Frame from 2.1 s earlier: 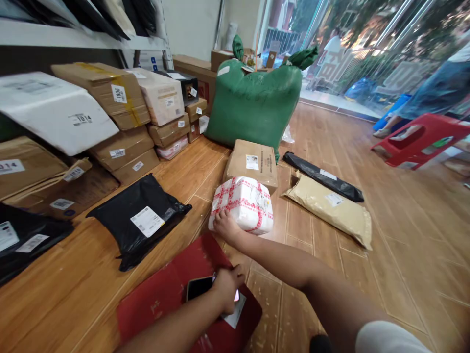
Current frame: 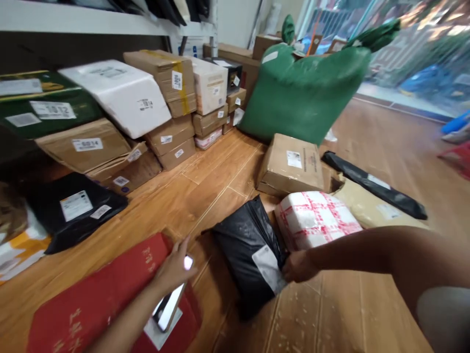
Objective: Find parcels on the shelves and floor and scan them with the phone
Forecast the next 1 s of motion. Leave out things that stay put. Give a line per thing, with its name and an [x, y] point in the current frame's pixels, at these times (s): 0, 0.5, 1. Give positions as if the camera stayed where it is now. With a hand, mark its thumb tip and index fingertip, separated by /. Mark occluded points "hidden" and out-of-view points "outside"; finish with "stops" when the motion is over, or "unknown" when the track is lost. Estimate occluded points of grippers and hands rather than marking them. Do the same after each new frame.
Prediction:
flat red box: [114, 304] [196, 251] [196, 251]
black plastic mailer bag: [248, 253] [250, 266] [251, 237]
smartphone: [172, 297] [238, 292] [304, 288]
right hand: [293, 275]/[292, 278] [244, 235]/[243, 235] [372, 205]/[372, 208]

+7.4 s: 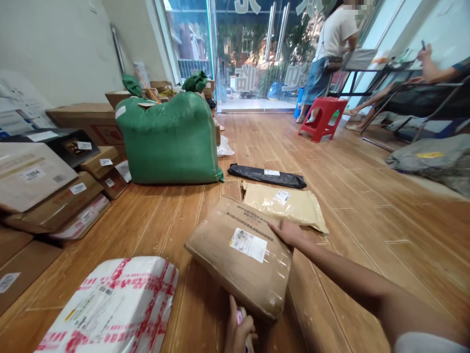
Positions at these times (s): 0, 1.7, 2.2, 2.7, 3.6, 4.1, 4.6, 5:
large flat cardboard box: [241, 253] [264, 228] stops

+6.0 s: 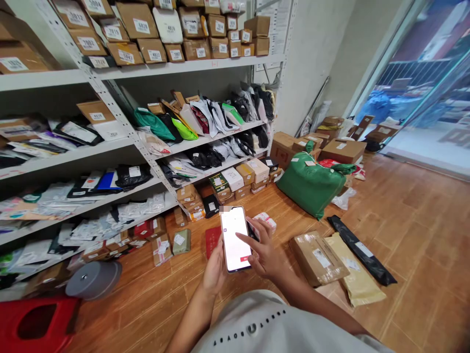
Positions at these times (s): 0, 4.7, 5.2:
smartphone: [236, 238] hidden [237, 93]
left hand: [224, 240]/[228, 228] [234, 101]/[231, 97] [229, 102]/[228, 98]

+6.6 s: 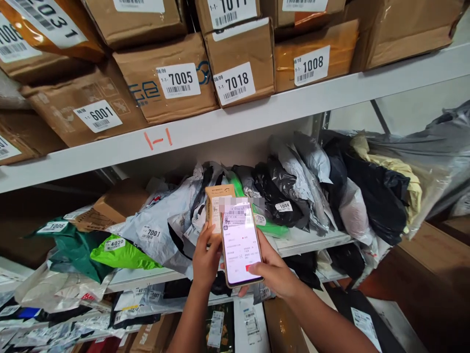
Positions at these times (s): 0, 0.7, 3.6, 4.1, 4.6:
smartphone: [240, 242] [327, 271] hidden hidden hidden
small flat brown parcel with white label: hidden [246, 214] [128, 206] stops
small cardboard box with yellow-marked label: hidden hidden [167, 220] [171, 212] [189, 222]
right hand: [247, 271]/[246, 223] [330, 300]/[345, 255] unknown

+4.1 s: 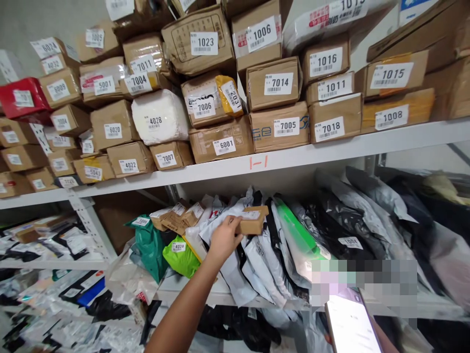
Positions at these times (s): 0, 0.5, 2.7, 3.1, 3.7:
smartphone: hidden hidden [294, 285] [309, 280] [387, 289]
small cardboard box with yellow-marked label: [251, 220] [271, 231] hidden [272, 229] [294, 235]
left hand: [239, 236]/[244, 218] [279, 239]/[276, 226] unknown

